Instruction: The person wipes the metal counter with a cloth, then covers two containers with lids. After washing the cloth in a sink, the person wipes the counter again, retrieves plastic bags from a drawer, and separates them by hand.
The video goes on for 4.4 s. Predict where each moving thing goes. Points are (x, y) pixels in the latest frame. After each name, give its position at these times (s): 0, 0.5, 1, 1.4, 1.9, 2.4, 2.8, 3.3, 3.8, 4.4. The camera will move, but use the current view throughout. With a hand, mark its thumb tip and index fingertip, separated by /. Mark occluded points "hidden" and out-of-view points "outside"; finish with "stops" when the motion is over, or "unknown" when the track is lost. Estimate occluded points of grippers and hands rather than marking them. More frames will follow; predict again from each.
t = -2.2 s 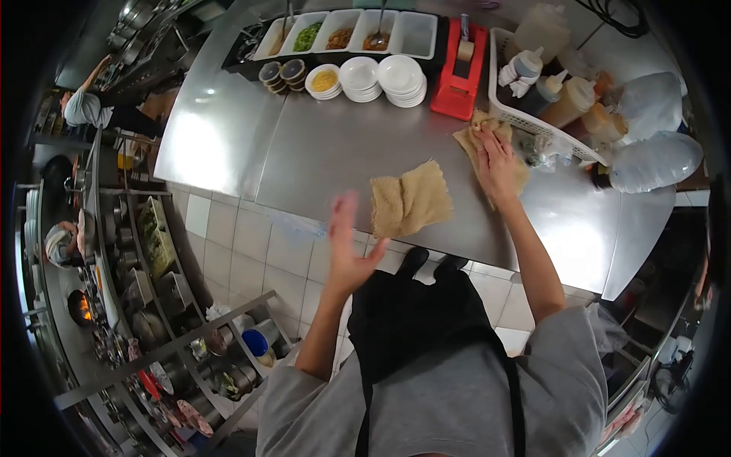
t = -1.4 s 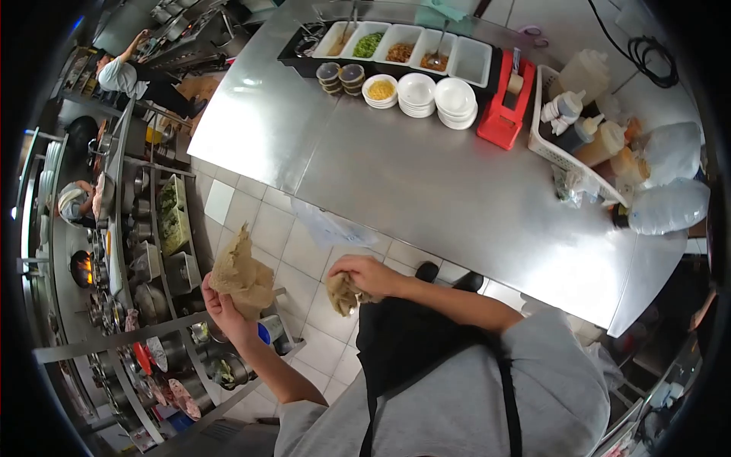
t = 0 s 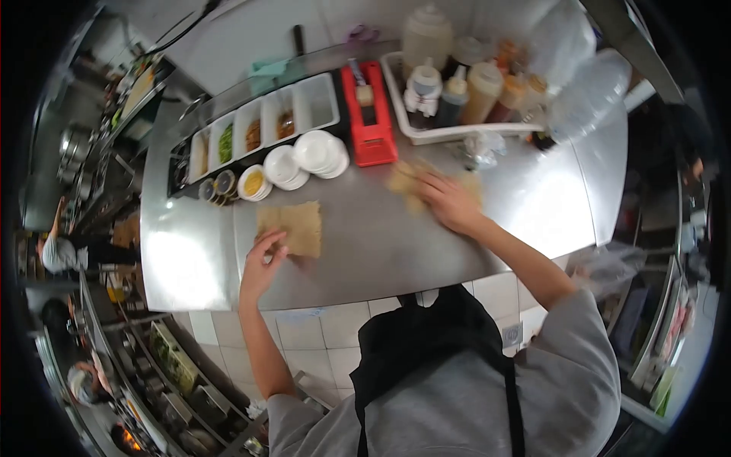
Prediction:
tan cloth: (428, 186) (556, 200) (593, 245) (630, 257) (654, 250) (675, 246) stops
white paper cup of limes: hidden (581, 116) (581, 116) (581, 116) (581, 116) (581, 116) (581, 116) (581, 116) (581, 116) (589, 143)
large stack of opened plastic bags: (560, 43) (560, 43) (560, 43) (560, 43) (560, 43) (560, 43) (560, 43) (560, 43) (560, 43) (583, 90)
left hand: (282, 246)/(281, 233) (371, 233)/(370, 217) (594, 243)/(592, 239) (640, 277)/(637, 259) (627, 238)/(618, 232) (632, 236)/(621, 225) (641, 224)/(636, 212) (653, 218)/(646, 207) (626, 157)/(618, 153) (591, 151)/(582, 148)
right hand: (429, 198)/(417, 188) (546, 205)/(549, 186) (588, 245)/(594, 225) (638, 252)/(634, 253) (659, 242)/(659, 242) (673, 242)/(675, 244) (635, 213)/(623, 211) (644, 198)/(637, 207) (599, 77)/(600, 54) (587, 65)/(582, 52)

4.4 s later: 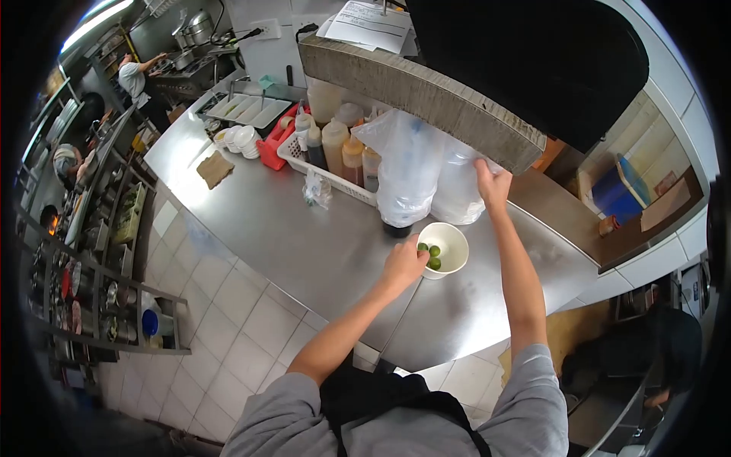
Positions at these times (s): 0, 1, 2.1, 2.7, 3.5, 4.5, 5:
large stack of opened plastic bags: (459, 186) (534, 203) (501, 191) (474, 181) (455, 172) (489, 191) (421, 293)
left hand: (422, 249)/(418, 242) (420, 242)/(409, 227) (485, 216)/(468, 178) (504, 158)/(468, 143) (487, 156)/(460, 123) (527, 194)/(510, 173) (457, 318)/(420, 287)
right hand: (475, 157)/(483, 145) (559, 213)/(555, 212) (522, 181)/(525, 178) (574, 264)/(595, 266) (570, 289)/(558, 290) (569, 289)/(563, 306) (508, 219)/(507, 206)

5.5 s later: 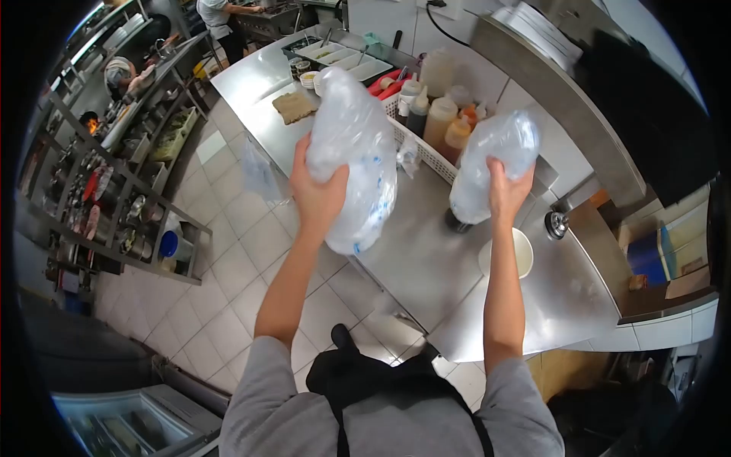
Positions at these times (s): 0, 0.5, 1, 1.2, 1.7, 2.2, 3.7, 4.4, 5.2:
large stack of opened plastic bags: (352, 160) (348, 118) (347, 98) stops
dark bottle covered with plastic bags: (493, 166) (464, 145) (476, 169) stops
blue-printed pack of plastic bags: hidden hidden hidden hidden (346, 267) (347, 271) (283, 300) (270, 295) (256, 139)
white pack of plastic bags: hidden hidden hidden hidden (326, 259) (326, 259) (363, 282) (330, 259) hidden
left hand: (343, 162)/(314, 131) (342, 102)/(328, 73) (270, 256)/(268, 248) (293, 306)/(294, 301) (299, 302)/(299, 296) (304, 284)/(306, 280) (265, 312)/(267, 308) (255, 311)/(257, 304) (246, 170)/(251, 162)
right hand: (493, 155)/(515, 144) (412, 136)/(456, 130) (343, 278)/(345, 278) (367, 270)/(365, 268) (316, 300)/(313, 298) (354, 283)/(355, 280) (369, 269)/(373, 269) (321, 280)/(324, 284) (269, 186)/(283, 172)

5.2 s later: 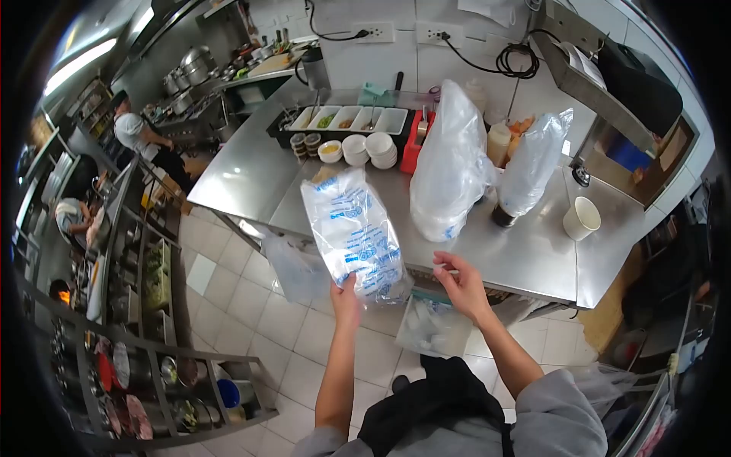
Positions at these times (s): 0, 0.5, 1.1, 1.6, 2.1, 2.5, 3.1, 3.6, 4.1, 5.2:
tan cloth: (323, 175) (323, 175) (323, 176) (273, 167) (283, 174) stops
blue-printed pack of plastic bags: (354, 234) (375, 184) (363, 185) (351, 184) (352, 188) (353, 193) (356, 194) (342, 186) (374, 203) (374, 203)
clear plastic bag: hidden hidden hidden hidden hidden hidden (402, 213) (398, 159) (395, 180) (418, 195)
left hand: (353, 275)/(346, 264) (378, 204)/(363, 203) (318, 176)/(310, 173) (305, 159)/(301, 155) (379, 240)/(368, 213) (381, 245)/(360, 208) (384, 245)/(357, 201) (371, 221)/(350, 186) (382, 149)/(393, 156) (423, 140)/(413, 149)
right hand: (435, 272)/(436, 251) (515, 162)/(556, 145) (396, 242)/(392, 231) (383, 233)/(390, 218) (385, 235)/(389, 222) (381, 233)/(388, 215) (391, 233)/(394, 230) (441, 182)/(432, 162) (461, 208)/(436, 190) (457, 173)/(464, 163)

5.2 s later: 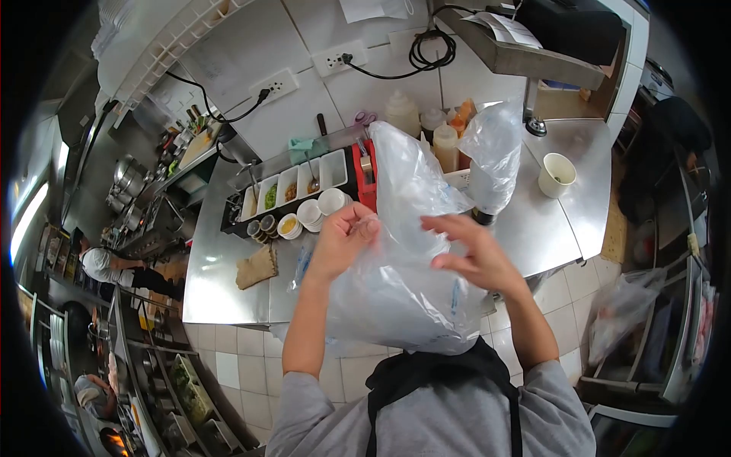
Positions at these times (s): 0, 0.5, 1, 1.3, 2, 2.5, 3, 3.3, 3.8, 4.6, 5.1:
blue-printed pack of plastic bags: (306, 263) (306, 263) (306, 263) (306, 263) (306, 263) (306, 263) (306, 263) (306, 263) (306, 263) (340, 269) (332, 271)
clear plastic bag: (400, 297) (419, 296) (372, 280) (364, 212) (377, 212) (413, 198) (430, 193) (423, 206) (429, 193) stops
clear plastic bag: hidden hidden hidden hidden hidden hidden hidden hidden hidden (401, 267) (399, 252)
left hand: (378, 223)/(371, 232) (412, 256)/(392, 262) (348, 184)/(347, 189) (370, 138)/(376, 144) (376, 168)/(379, 168) (377, 179)/(378, 174) (368, 196)/(379, 186) (376, 189)/(400, 192) (366, 223)/(357, 213) (366, 279)/(362, 266) (388, 286)/(361, 264)
right hand: (429, 250)/(431, 227) (449, 228)/(446, 243) (476, 276)/(459, 236) (454, 200)/(458, 191) (396, 275)/(411, 245) (445, 261)/(465, 243) (437, 247)/(447, 224) (414, 266)/(429, 252) (435, 270)/(458, 248) (394, 304)/(394, 278) (403, 223)/(391, 209)

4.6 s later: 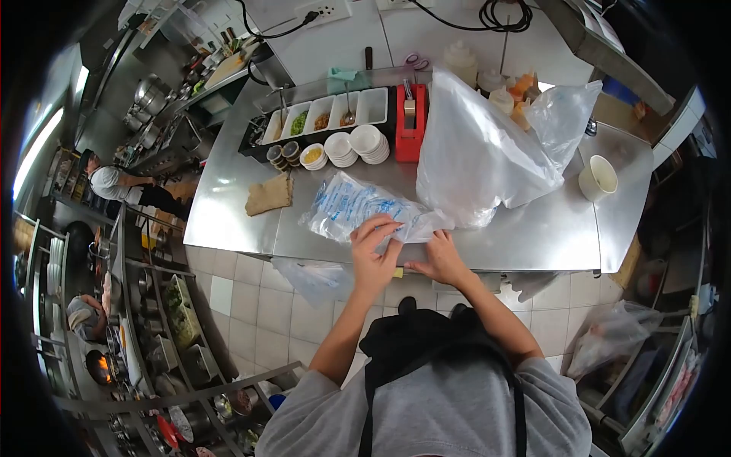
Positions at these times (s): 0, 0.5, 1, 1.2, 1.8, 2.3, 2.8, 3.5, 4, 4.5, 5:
clear plastic bag: (427, 224) (445, 210) (427, 188) (399, 203) (420, 223) (465, 243) (488, 199) (454, 163) (471, 152) stops
left hand: (393, 230)/(392, 215) (410, 242)/(385, 212) (403, 199)/(382, 169) (353, 201)/(365, 183) (427, 146)/(402, 145) (453, 179)/(432, 178) (437, 72)/(445, 80) (415, 139)/(419, 141) (442, 171)/(424, 139) (392, 249)/(384, 219) (426, 271)/(398, 217)
right hand: (412, 262)/(417, 234) (456, 179)/(449, 159) (399, 112)/(405, 94) (436, 98)/(443, 96) (466, 166)/(476, 166) (550, 203)/(534, 202) (591, 209)/(586, 170) (498, 205)/(492, 197) (474, 214)/(492, 199) (410, 244)/(411, 232) (416, 237)/(410, 223)

